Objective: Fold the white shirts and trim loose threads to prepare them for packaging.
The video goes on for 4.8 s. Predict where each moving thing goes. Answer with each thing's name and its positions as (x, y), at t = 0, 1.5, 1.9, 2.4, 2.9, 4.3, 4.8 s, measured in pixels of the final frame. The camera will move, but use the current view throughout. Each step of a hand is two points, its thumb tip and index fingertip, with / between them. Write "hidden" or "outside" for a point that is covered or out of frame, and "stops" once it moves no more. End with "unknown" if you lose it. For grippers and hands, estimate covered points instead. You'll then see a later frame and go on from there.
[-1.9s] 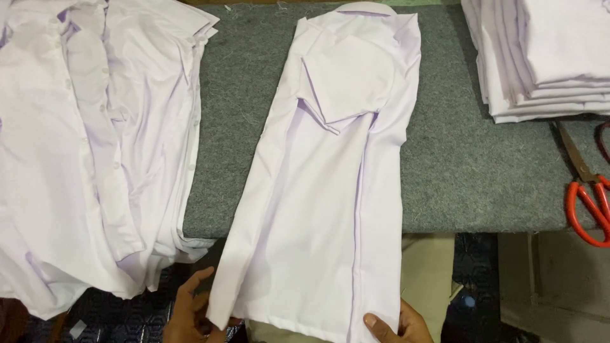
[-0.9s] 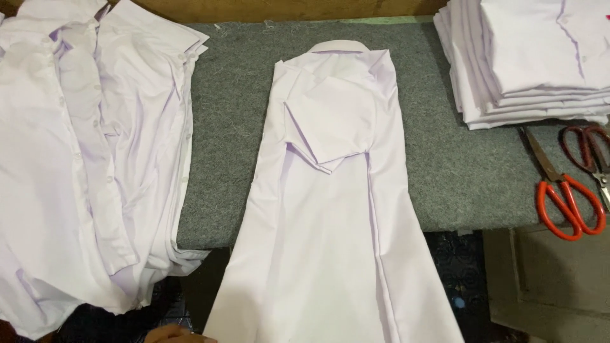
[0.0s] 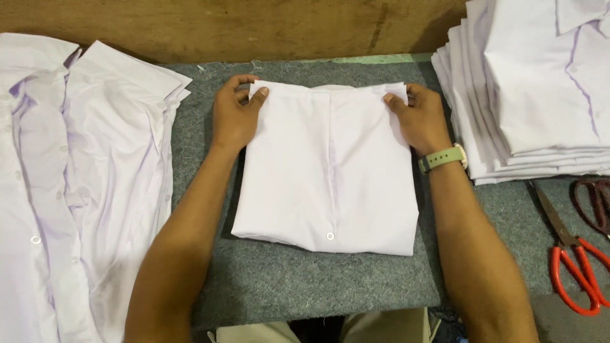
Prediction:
white collared shirt with flag and crest patches: (330, 169) (324, 169) (327, 167) (331, 165) (330, 165) (333, 184) (328, 175)
left hand: (263, 88)/(257, 79) (254, 132)/(242, 138) (252, 228)/(252, 226) (245, 224)/(256, 219) (241, 231)/(247, 235) (258, 236)/(233, 197) (261, 119)/(246, 100)
right hand: (390, 93)/(392, 88) (332, 104)/(338, 111) (334, 87)/(338, 74) (246, 109)/(257, 92) (248, 94)/(263, 86) (402, 221)/(413, 193) (324, 117)/(331, 118)

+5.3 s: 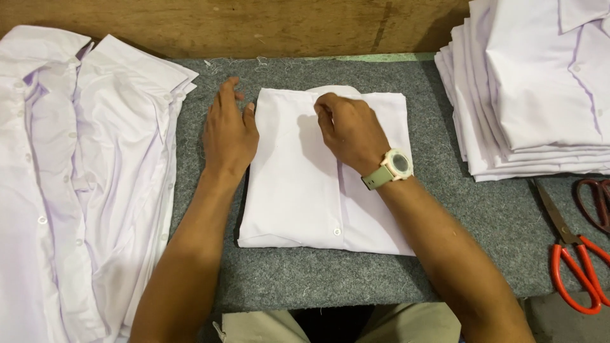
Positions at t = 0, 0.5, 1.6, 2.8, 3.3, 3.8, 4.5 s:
white collared shirt with flag and crest patches: (330, 171) (333, 172) (333, 172) hidden (335, 223) (315, 144) (315, 135)
left hand: (250, 108)/(239, 82) (277, 131)/(261, 100) (321, 257)/(313, 208) unknown
right hand: (323, 112)/(321, 110) (333, 148)/(330, 125) (300, 243)/(301, 196) unknown

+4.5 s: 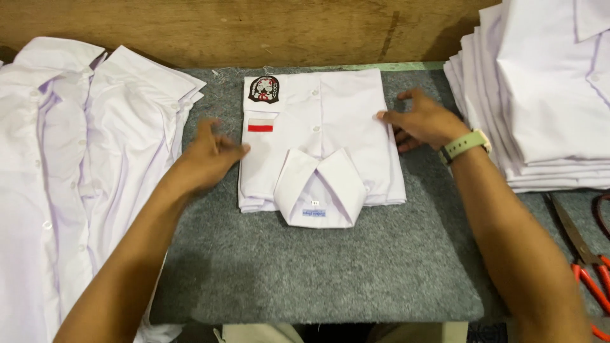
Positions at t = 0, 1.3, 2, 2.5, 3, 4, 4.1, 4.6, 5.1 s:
left hand: (247, 148)/(222, 130) (257, 186)/(254, 186) (253, 180)/(226, 170) (244, 168)/(242, 175) (248, 158)/(231, 148) (293, 105)/(279, 89) (293, 105)/(279, 88) (293, 91)/(281, 79) (270, 88)/(257, 71)
right hand: (380, 115)/(401, 100) (385, 174)/(393, 181) (389, 164)/(395, 180) (391, 159)/(396, 178) (388, 142)/(403, 142) (320, 107)/(325, 90) (320, 107)/(325, 89) (308, 95)/(310, 82) (343, 80)/(347, 71)

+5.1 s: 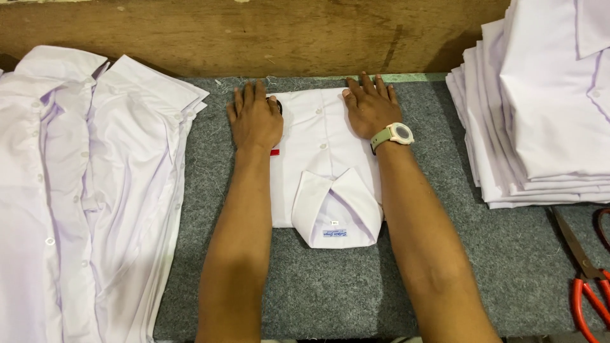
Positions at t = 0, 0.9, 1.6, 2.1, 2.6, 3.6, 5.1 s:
white collared shirt with flag and crest patches: (319, 160) (315, 161) (322, 158) (275, 161) (256, 176) (292, 248) (338, 226)
left hand: (272, 99)/(259, 82) (294, 85)/(295, 65) (283, 93)/(271, 98) (205, 132)/(203, 149) (169, 179)/(180, 182) (290, 341)/(304, 325) (263, 149)/(267, 142)
right hand: (345, 91)/(349, 82) (312, 86)/(312, 87) (232, 209)/(241, 204) (287, 95)/(303, 123) (308, 179)/(304, 195) (381, 240)/(356, 220) (365, 148)/(361, 138)

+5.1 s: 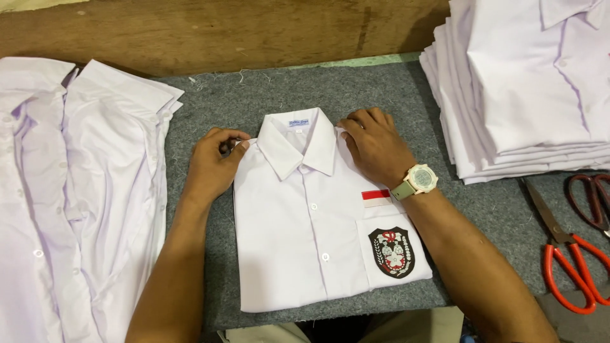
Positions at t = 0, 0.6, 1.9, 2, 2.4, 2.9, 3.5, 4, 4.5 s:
left hand: (245, 145)/(248, 138) (244, 147)/(246, 146) (282, 155)/(279, 133) (285, 159)/(284, 136) (289, 155)/(280, 118) (378, 201)/(384, 156) (408, 136)/(406, 102) (435, 210)/(443, 171) (436, 263)/(457, 226)
right hand: (345, 135)/(341, 126) (340, 146)/(329, 148) (290, 215)/(282, 181) (288, 237)/(277, 198) (284, 308)/(260, 259) outside/(255, 307) outside/(257, 307) outside/(254, 306) outside/(260, 309)

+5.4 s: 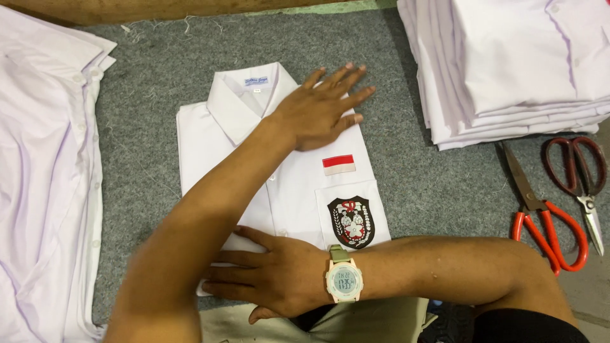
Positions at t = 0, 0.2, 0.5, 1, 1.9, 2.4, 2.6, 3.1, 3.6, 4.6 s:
white collared shirt with flag and crest patches: (281, 179) (281, 179) (281, 179) (281, 179) (281, 180) (280, 183) (282, 184) (282, 186) (282, 190) (287, 197)
left hand: (364, 117)/(376, 87) (360, 85)/(365, 43) (260, 141)/(246, 97) (213, 132)/(181, 87) (206, 284)/(204, 290) (199, 279)/(202, 291) (198, 279)/(199, 293) (207, 285)/(195, 287) (209, 277)/(187, 241) (208, 211)/(198, 167)
right hand: (249, 325)/(208, 286) (247, 323)/(217, 286) (254, 320)/(206, 282) (242, 319)/(219, 283) (383, 243)/(402, 237) (387, 253)/(378, 250) (392, 238)/(417, 262) (388, 246)/(410, 249) (359, 274)/(359, 222) (361, 180)/(351, 164)

